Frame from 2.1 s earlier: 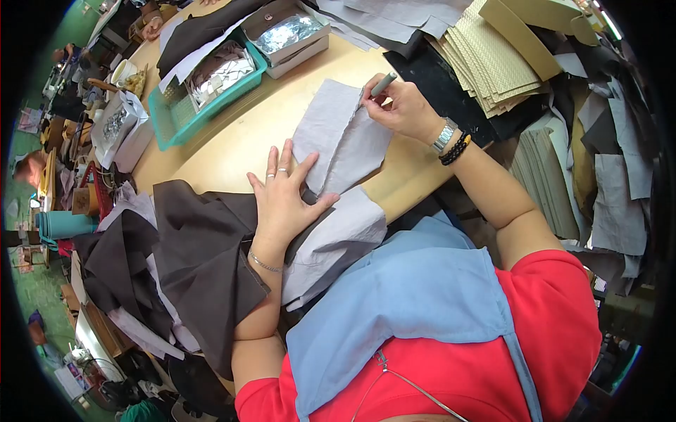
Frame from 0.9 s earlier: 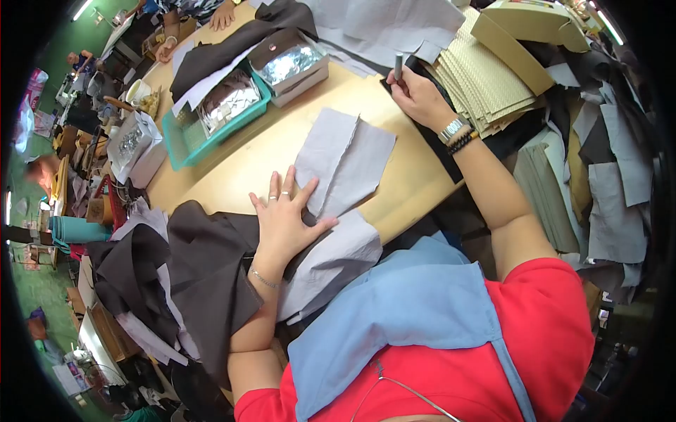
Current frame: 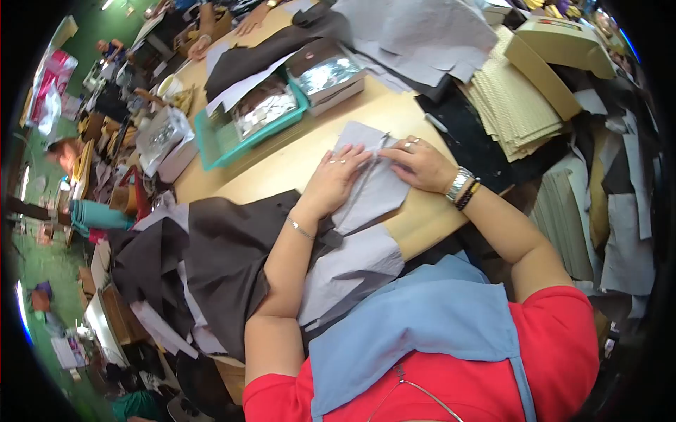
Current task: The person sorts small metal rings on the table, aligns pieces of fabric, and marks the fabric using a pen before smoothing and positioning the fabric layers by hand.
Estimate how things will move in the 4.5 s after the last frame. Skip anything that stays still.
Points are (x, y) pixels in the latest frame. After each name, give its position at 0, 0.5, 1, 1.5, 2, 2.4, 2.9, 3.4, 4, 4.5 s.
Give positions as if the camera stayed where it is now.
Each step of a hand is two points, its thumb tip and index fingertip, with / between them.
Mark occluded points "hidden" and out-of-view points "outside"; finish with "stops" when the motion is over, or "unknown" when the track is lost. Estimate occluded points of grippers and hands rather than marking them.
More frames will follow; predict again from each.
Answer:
right hand: (394, 167)/(382, 153) (395, 168)/(383, 155) (395, 168)/(383, 157) (392, 169)/(384, 152) (390, 172)/(385, 153) (390, 172)/(384, 151) (388, 169)/(389, 140) (387, 169)/(388, 138) (393, 135)/(390, 130) (404, 137)/(397, 133)

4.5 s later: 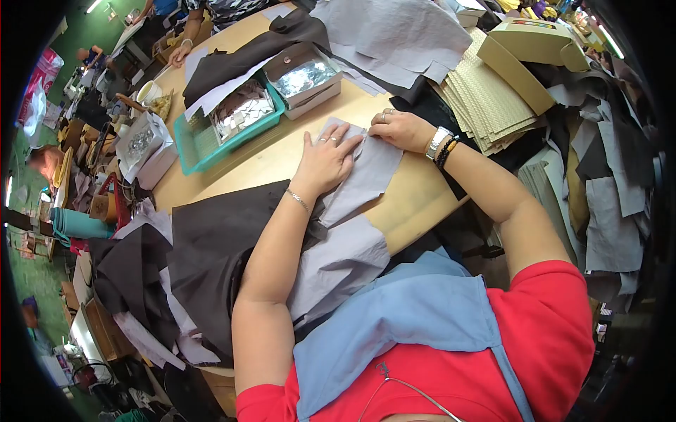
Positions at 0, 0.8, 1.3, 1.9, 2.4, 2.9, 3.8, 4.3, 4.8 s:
light grey and dark brown sewn fabric piece: (350, 192) (348, 194) (348, 194) (349, 193) (343, 195) (337, 196) (338, 195) (334, 197) (344, 195)
right hand: (380, 137)/(373, 134) (376, 148)/(364, 143) (378, 158)/(359, 154) (369, 178)/(354, 170) (366, 188)/(348, 180) (359, 203)/(341, 193) (381, 165)/(362, 151) (359, 188)/(349, 170) (373, 160)/(370, 140)

